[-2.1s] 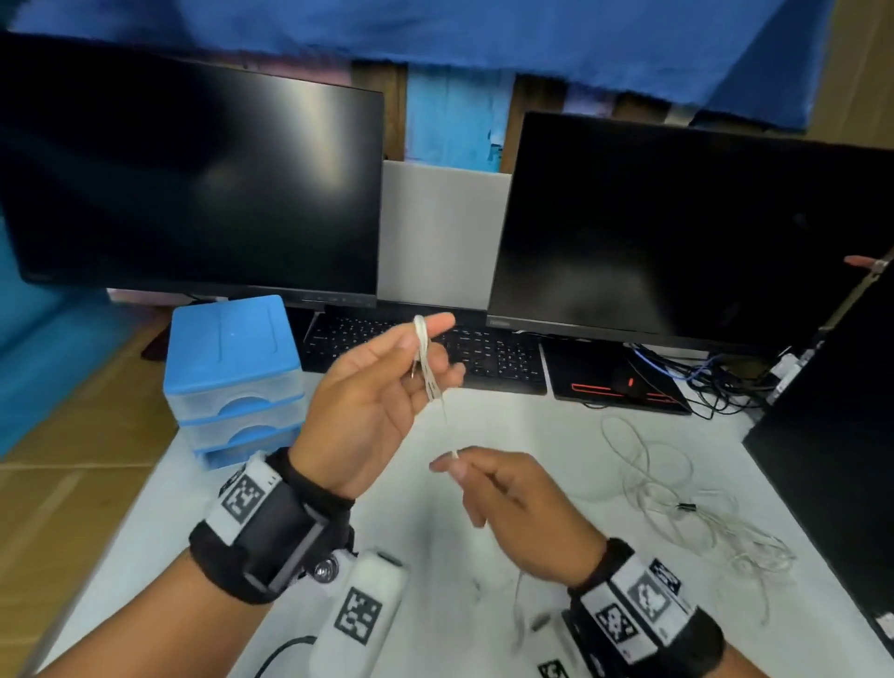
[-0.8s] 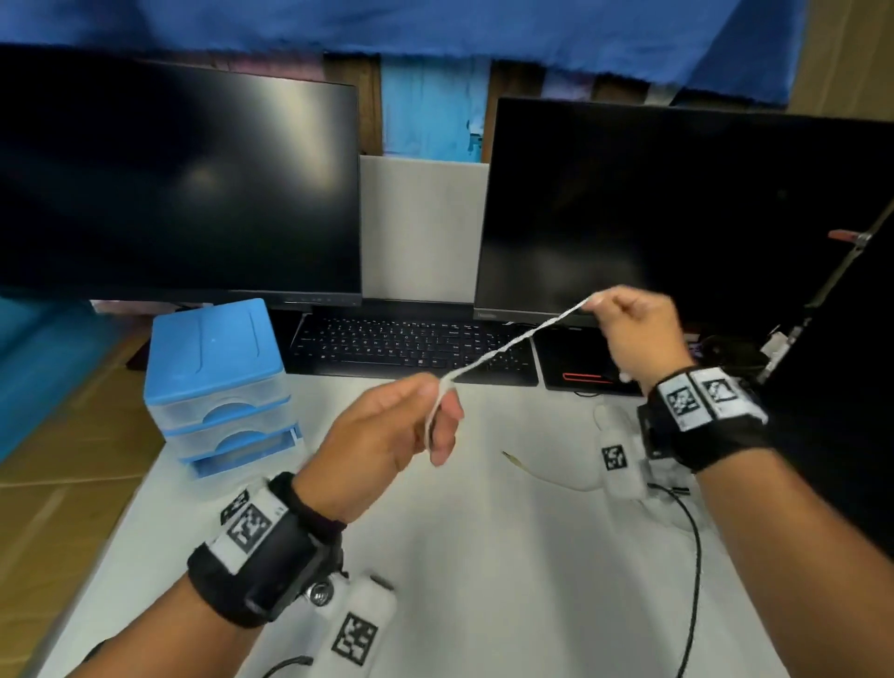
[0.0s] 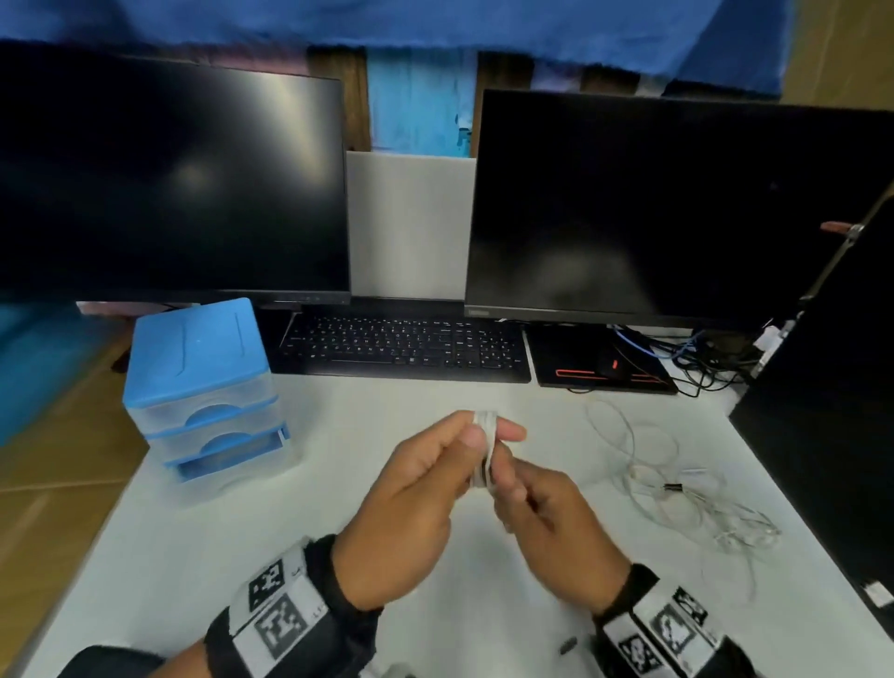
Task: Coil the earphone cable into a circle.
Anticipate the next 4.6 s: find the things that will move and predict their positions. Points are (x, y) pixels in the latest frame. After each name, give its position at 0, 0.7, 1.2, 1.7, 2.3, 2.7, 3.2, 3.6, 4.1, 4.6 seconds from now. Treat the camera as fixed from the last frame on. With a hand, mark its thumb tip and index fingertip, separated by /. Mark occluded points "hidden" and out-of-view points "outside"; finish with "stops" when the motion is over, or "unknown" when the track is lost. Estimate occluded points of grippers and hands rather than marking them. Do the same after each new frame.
white earphones: (485, 447) (508, 491) (483, 456) (477, 456) (467, 480) (473, 471) (474, 468) (484, 475) (488, 462) (486, 415)
left hand: (479, 429)/(524, 439) (496, 464)/(525, 526) (474, 445)/(467, 488) (472, 435)/(473, 483) (480, 473)/(476, 481) (472, 458)/(499, 455) (474, 442)/(491, 445) (479, 457)/(500, 462) (469, 462)/(494, 448) (478, 417)/(467, 398)
right hand: (485, 472)/(470, 504) (496, 463)/(498, 465) (477, 477)/(456, 471) (493, 465)/(483, 472) (489, 473)/(473, 468) (490, 468)/(478, 471) (487, 472)/(479, 445) (482, 471)/(479, 448) (506, 443)/(509, 436) (497, 397)/(500, 396)

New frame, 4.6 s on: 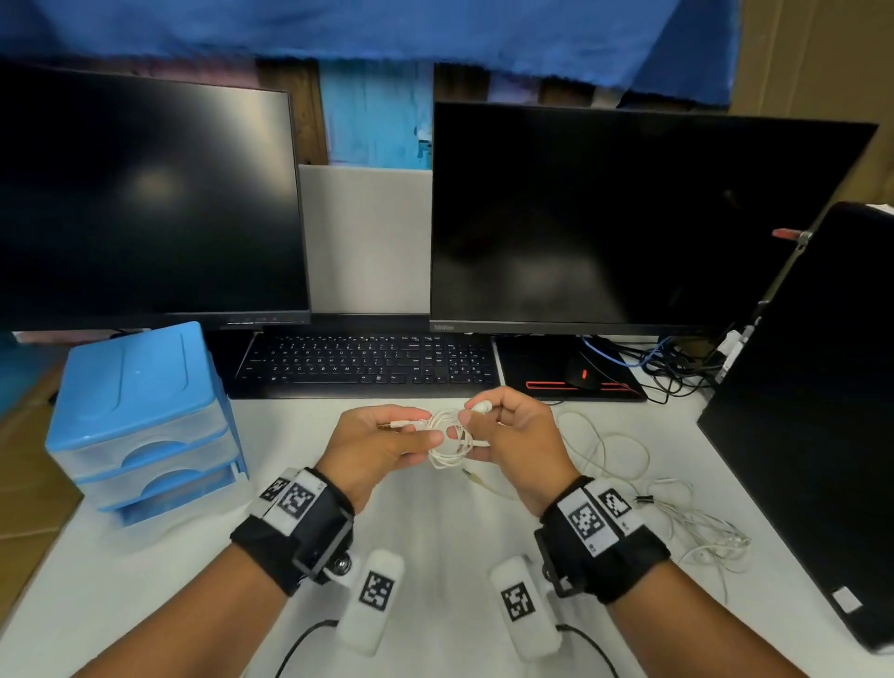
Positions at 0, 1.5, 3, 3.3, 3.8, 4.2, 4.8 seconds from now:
tangled white earphone cables with black clip: (651, 503) (569, 412) (524, 348) (542, 387) (548, 303) (534, 307) (527, 320)
left hand: (442, 440)/(431, 420) (444, 315)/(450, 312) (533, 282)/(505, 234) (555, 224)/(561, 260) (482, 188)/(465, 223) (441, 220)/(439, 252) (386, 224)/(433, 291)
right hand: (462, 418)/(464, 416) (573, 394)/(570, 401) unknown

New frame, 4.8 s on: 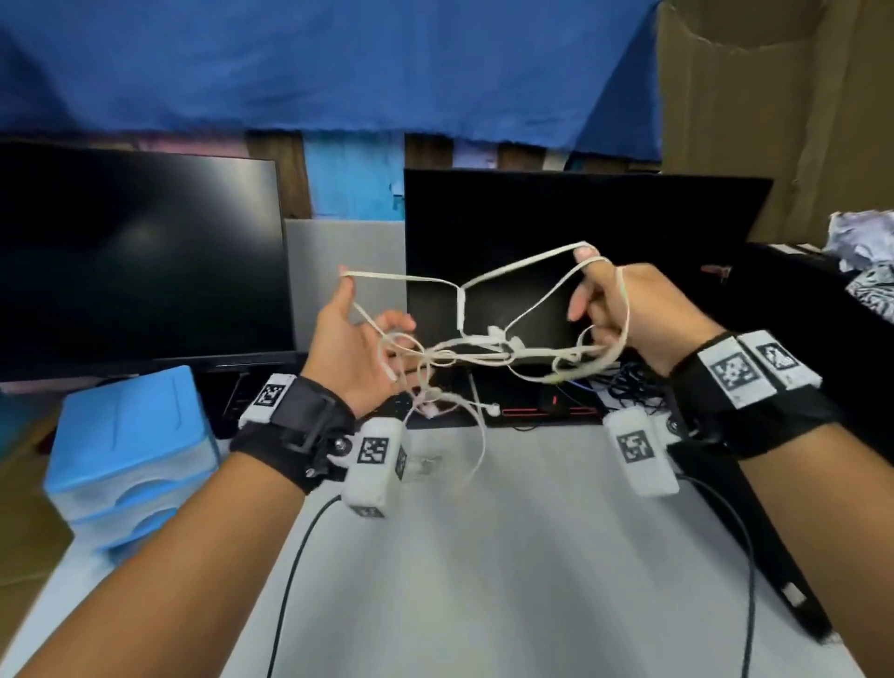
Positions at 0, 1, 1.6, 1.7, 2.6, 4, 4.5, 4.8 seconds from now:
tangled white earphone cables with black clip: (482, 352) (511, 463) (484, 453) (481, 442) (476, 406) (461, 530) (458, 531) (463, 518)
left hand: (363, 275)/(406, 330) (467, 288)/(488, 365) (457, 339)/(463, 367) (457, 332)/(466, 361) (404, 378)/(440, 397) (437, 491)/(453, 488) (432, 478)/(446, 481) (432, 473)/(443, 484)
right hand: (581, 238)/(581, 303) (531, 306)/(536, 314) (518, 361)/(541, 376) (467, 408)/(511, 440) (779, 16)/(750, 27) (471, 493)/(460, 491) (471, 489)/(462, 482) (448, 502)/(455, 498)

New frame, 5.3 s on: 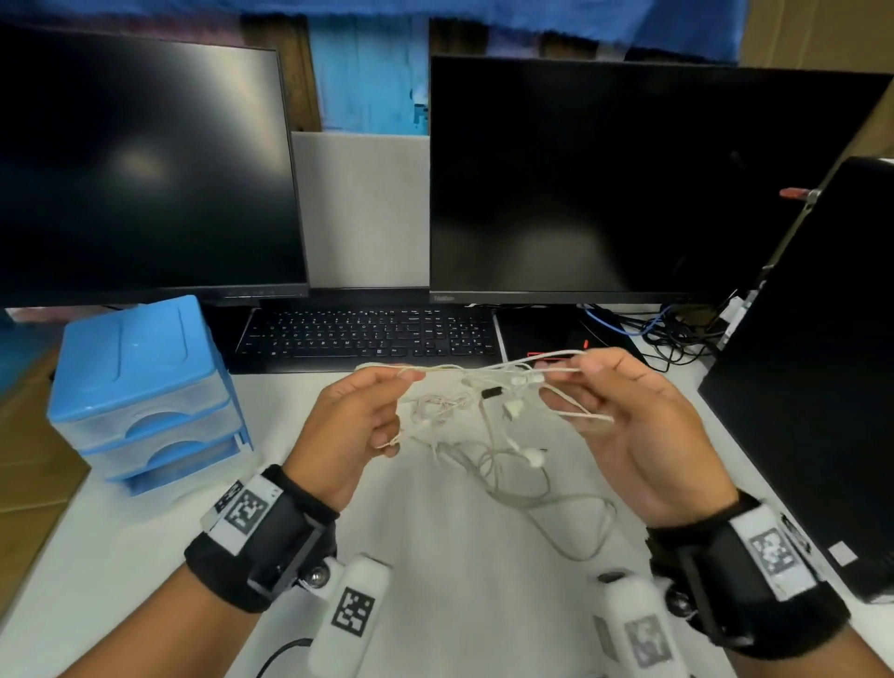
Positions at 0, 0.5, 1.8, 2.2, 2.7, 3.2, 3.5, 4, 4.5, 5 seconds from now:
tangled white earphone cables with black clip: (496, 412) (519, 458) (419, 442) (421, 451) (462, 448) (474, 435) (475, 436) (468, 438) (457, 438) (445, 436)
left hand: (409, 379)/(423, 380) (448, 418)/(458, 423) (355, 365)/(386, 391) (353, 371)/(441, 408) (451, 439)/(482, 429) (467, 456)/(481, 426) (470, 453)/(485, 431) (483, 460)/(480, 432) (465, 429)/(456, 441) (436, 419)/(429, 435)
right hand: (586, 365)/(576, 370) (600, 368)/(595, 387) (638, 388)/(639, 416) (612, 399)/(612, 405) (492, 451)/(487, 453) (508, 425)/(505, 428) (495, 438)/(489, 441) (486, 455)/(464, 447) (527, 408)/(516, 414) (642, 341)/(639, 359)

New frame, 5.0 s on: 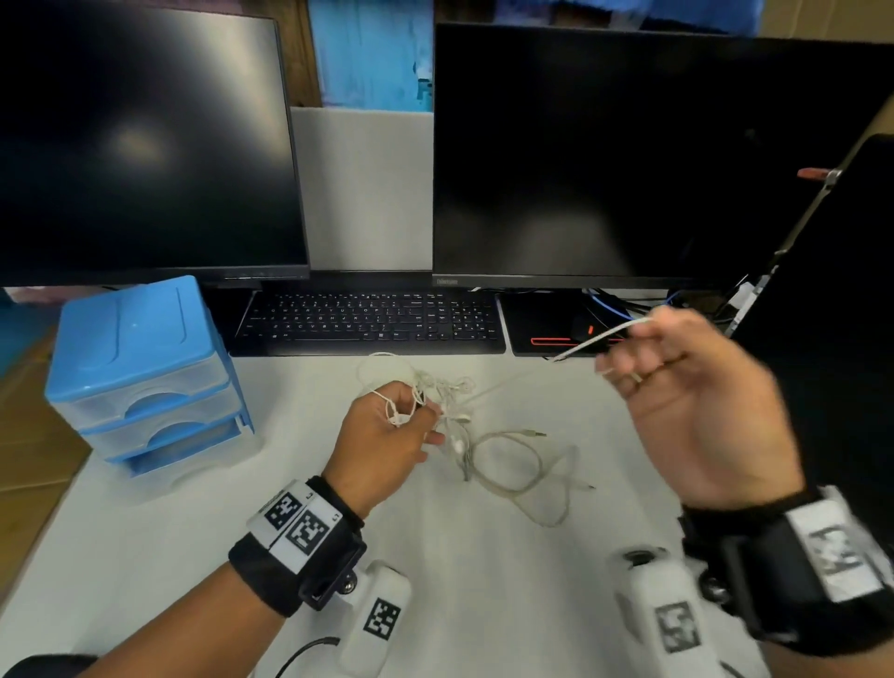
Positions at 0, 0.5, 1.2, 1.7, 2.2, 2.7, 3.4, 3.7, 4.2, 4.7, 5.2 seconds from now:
tangled white earphone cables with black clip: (447, 419) (454, 412) (424, 387) (457, 404) (431, 391) (463, 412) (460, 412) (431, 399) (459, 423) (397, 396) (371, 403)
left hand: (438, 402)/(431, 419) (459, 399)/(451, 411) (432, 379)/(421, 393) (473, 396)/(467, 407) (436, 381)/(438, 385) (458, 392)/(486, 388) (472, 394)/(479, 402) (439, 363)/(433, 381) (476, 399)/(476, 419) (407, 387)/(411, 402) (377, 353)/(391, 373)
right hand: (652, 323)/(648, 342) (528, 393)/(510, 417) (655, 342)/(640, 335) (503, 407)/(492, 411) (608, 397)/(606, 412) (481, 431)/(487, 420) (485, 427)/(490, 428) (502, 472)/(503, 474) (481, 435)/(491, 443) (682, 317)/(674, 328) (747, 270)/(762, 280)

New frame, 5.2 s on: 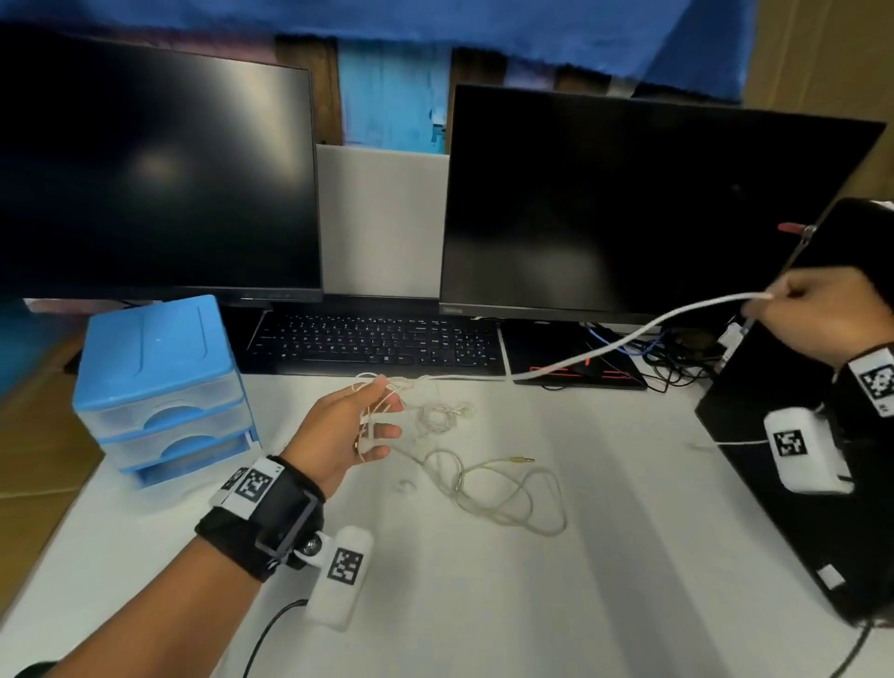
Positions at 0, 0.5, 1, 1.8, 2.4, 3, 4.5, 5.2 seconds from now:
tangled white earphone cables with black clip: (380, 424) (428, 437) (441, 443) (445, 446) (437, 444) (394, 432) (458, 425) (483, 407)
left hand: (388, 376)/(400, 395) (431, 390)/(438, 417) (443, 401)/(449, 426) (441, 398)/(454, 421) (433, 391)/(440, 421) (400, 398)/(393, 421) (447, 400)/(454, 422) (409, 389)/(407, 387)
right hand: (731, 313)/(745, 323) (479, 445)/(483, 434) (505, 425)/(509, 429) (510, 428)/(512, 428) (507, 445)/(503, 451) (799, 136)/(800, 188) (481, 404)/(472, 411) (517, 401)/(514, 414)

